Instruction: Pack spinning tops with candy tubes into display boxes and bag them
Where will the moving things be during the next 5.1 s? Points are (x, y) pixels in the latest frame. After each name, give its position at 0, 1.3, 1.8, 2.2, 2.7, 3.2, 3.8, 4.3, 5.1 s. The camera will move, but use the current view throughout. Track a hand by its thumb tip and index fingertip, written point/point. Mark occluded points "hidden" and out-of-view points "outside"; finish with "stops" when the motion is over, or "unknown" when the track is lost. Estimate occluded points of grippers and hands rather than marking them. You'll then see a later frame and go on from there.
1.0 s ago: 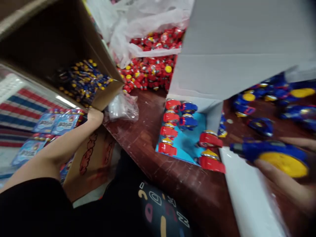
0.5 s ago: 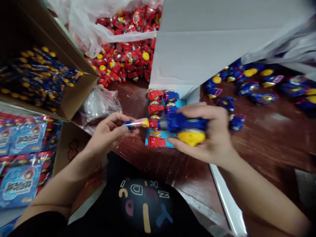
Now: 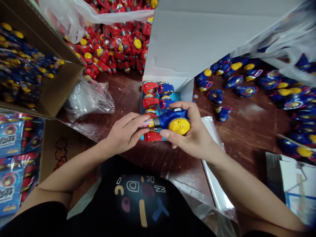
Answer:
blue spinning top launcher: (175, 122) hidden (169, 117) stops
blue spinning top launcher: hidden hidden (192, 101) (250, 108) (235, 132) (200, 132) (192, 139) hidden hidden
candy tube with yellow cap: hidden hidden hidden hidden (181, 148) (167, 139) (154, 139) hidden hidden
left hand: (146, 129)/(152, 118) (91, 65)/(96, 62) unknown

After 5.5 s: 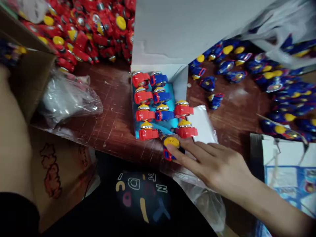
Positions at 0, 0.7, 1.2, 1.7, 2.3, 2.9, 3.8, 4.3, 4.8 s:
blue spinning top launcher: (171, 147) (170, 131) stops
blue spinning top launcher: (215, 101) (216, 98) (204, 124) (193, 121) (211, 120) (209, 98) (185, 83) (175, 78) (175, 78)
blue spinning top launcher: (208, 84) (208, 84) (208, 84) (208, 84) (208, 84) (208, 84) (211, 80) (212, 79) (216, 89)
candy tube with yellow cap: hidden hidden (156, 125) (161, 129) (162, 127) (189, 106) hidden hidden hidden
right hand: (190, 147)/(170, 143) (218, 87)/(221, 85) (196, 140)/(228, 108) (185, 142)/(194, 103) (194, 135)/(211, 106) (235, 93)/(211, 86) unknown

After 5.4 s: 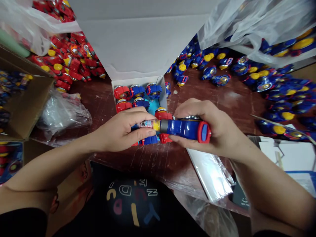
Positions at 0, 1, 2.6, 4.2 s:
blue spinning top launcher: (187, 128) (174, 96) hidden hidden
candy tube with yellow cap: (147, 125) (156, 97) hidden hidden
blue printed display box: (141, 107) (141, 107) (149, 128) (142, 112)
left hand: (154, 132)/(156, 129) (144, 101)/(146, 99) unknown
right hand: (172, 141)/(178, 121) (179, 77)/(167, 87) (188, 148)/(182, 108) (195, 144)/(195, 147)

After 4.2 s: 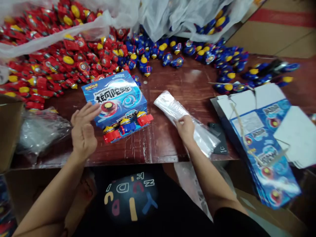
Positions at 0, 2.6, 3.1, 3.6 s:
clear plastic bag: (185, 122) outside (169, 179) (144, 166)

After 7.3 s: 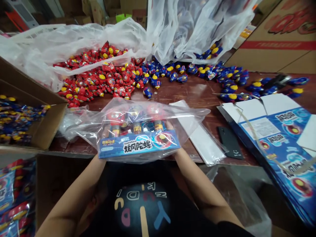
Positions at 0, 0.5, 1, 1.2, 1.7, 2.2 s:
blue printed display box: (138, 137) (142, 142) (144, 121) (142, 127) (130, 126) (130, 126)
clear plastic bag: (141, 128) (149, 131) (155, 124) (150, 125) (138, 121) (141, 116)
right hand: (159, 123)/(158, 121) (161, 132)/(155, 136) (215, 89)/(182, 97) (189, 94)/(175, 100) (157, 88)/(161, 95) (159, 56)/(161, 45)

